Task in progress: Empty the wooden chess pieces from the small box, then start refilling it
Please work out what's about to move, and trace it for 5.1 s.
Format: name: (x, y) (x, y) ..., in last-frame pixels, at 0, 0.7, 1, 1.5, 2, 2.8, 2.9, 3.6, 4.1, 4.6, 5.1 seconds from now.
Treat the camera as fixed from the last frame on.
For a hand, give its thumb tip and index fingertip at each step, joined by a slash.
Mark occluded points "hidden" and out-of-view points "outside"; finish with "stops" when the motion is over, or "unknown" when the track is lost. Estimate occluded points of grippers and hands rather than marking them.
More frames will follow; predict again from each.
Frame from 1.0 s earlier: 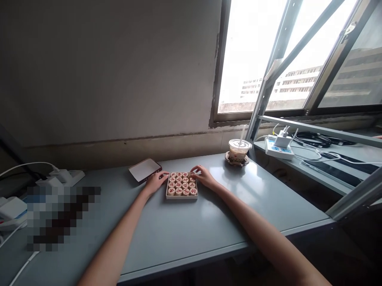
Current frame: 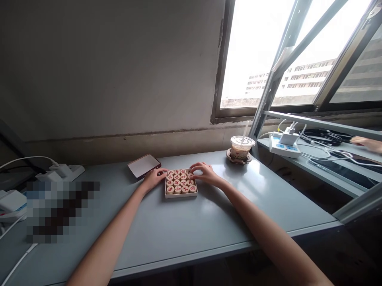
round wooden chess piece, red character: (191, 176) (205, 170) stops
round wooden chess piece, red character: (192, 183) (192, 183) (192, 180) (208, 175) (212, 173) (220, 170) stops
round wooden chess piece, red character: (193, 188) (193, 188) (193, 188) (193, 188) (191, 186) (221, 174) stops
round wooden chess piece, red character: (184, 172) (184, 172) (184, 172) (184, 172) (184, 172) (184, 172) (184, 172) (184, 172) (186, 176) (201, 164) (210, 163)
right hand: (189, 177)/(189, 175) (196, 172)/(195, 170) (190, 184)/(190, 179) (208, 174)/(212, 170) (193, 193)/(190, 187) (207, 170)/(210, 168) (202, 167)/(203, 161) (210, 163)/(205, 158) (191, 177)/(182, 174) (201, 164)/(199, 161) (186, 181)/(179, 178)

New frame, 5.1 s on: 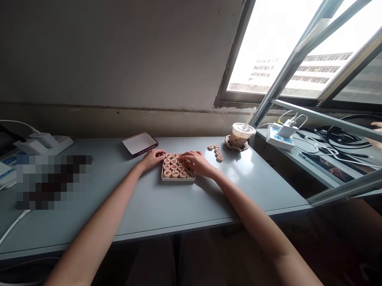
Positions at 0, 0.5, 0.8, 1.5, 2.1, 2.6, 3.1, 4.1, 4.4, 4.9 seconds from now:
round wooden chess piece, red character: (181, 160) (191, 152) (213, 149) (213, 150) (213, 151) hidden hidden hidden hidden hidden
round wooden chess piece, red character: (181, 168) (181, 168) (181, 168) (181, 168) (185, 165) (193, 155) (215, 152) hidden hidden hidden
round wooden chess piece, red character: (183, 174) (183, 174) (183, 174) (183, 174) (183, 174) (183, 174) (183, 174) (215, 152) hidden hidden
right hand: (184, 162)/(177, 159) (190, 155)/(191, 153) (213, 150)/(213, 145) (209, 149)/(206, 146) (190, 167)/(185, 163) (194, 159)/(193, 153) (209, 154)/(208, 150) (214, 158)/(210, 155) (189, 157)/(183, 149) (180, 153)/(179, 151)

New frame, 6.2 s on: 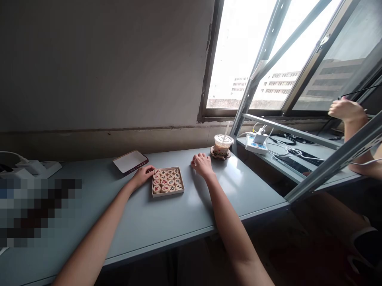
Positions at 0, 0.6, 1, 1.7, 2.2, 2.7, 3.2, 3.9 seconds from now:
round wooden chess piece, red character: (164, 183) (164, 178) (173, 170) hidden hidden hidden hidden hidden
round wooden chess piece, red character: (165, 188) (165, 188) (165, 188) (162, 186) (198, 168) stops
round wooden chess piece, red character: (157, 173) (157, 173) (157, 173) (157, 173) (157, 173) (157, 173) (159, 169) (182, 162)
right hand: (192, 161)/(193, 159) (167, 182)/(161, 180) (171, 173)/(173, 171) (165, 190)/(159, 186) (197, 173)/(201, 169) (197, 172)/(202, 167) (161, 174)/(158, 169) (181, 161)/(182, 159)

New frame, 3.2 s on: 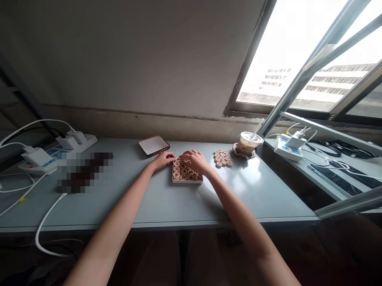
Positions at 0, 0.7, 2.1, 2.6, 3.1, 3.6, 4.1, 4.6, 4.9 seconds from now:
round wooden chess piece, red character: (181, 157) (203, 155) hidden hidden hidden hidden hidden hidden hidden
round wooden chess piece, red character: (177, 169) (177, 169) (178, 168) (207, 159) (213, 160) hidden hidden hidden hidden
round wooden chess piece, red character: (177, 176) (177, 176) (177, 176) (177, 176) (177, 174) (212, 162) hidden hidden hidden
right hand: (182, 163)/(180, 158) (202, 153)/(203, 151) (180, 174)/(173, 170) (207, 158)/(204, 156) (178, 178)/(173, 176) (214, 163)/(210, 159) (194, 159)/(191, 160) stops

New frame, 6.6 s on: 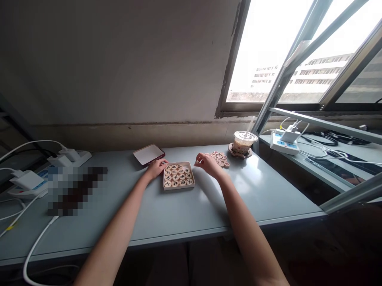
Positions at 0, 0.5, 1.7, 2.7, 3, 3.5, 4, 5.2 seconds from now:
round wooden chess piece, black character: (189, 176) (189, 176) (189, 176) (199, 166) (201, 166) hidden hidden hidden
right hand: (196, 164)/(196, 163) (197, 161)/(193, 158) (199, 162)/(198, 159) (196, 165)/(199, 163) (200, 165)/(202, 162) (189, 184)/(186, 183) (190, 184)/(187, 182) (183, 167)/(178, 167)

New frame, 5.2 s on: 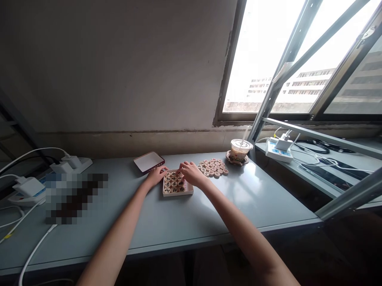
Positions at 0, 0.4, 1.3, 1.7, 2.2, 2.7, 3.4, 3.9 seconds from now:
round wooden chess piece, black character: (180, 171) (189, 164) hidden hidden hidden hidden hidden hidden
round wooden chess piece, black character: (180, 179) (180, 179) (180, 177) (192, 170) hidden hidden hidden hidden
round wooden chess piece, black character: (180, 184) (180, 184) (180, 184) (180, 184) (180, 184) (180, 184) (182, 181) (196, 171)
right hand: (182, 175)/(177, 174) (188, 164)/(188, 163) (182, 179)/(178, 178) (192, 170)/(193, 168) (188, 170)/(186, 170) (193, 168)/(191, 167) (182, 183)/(181, 180) (197, 171)/(195, 171)

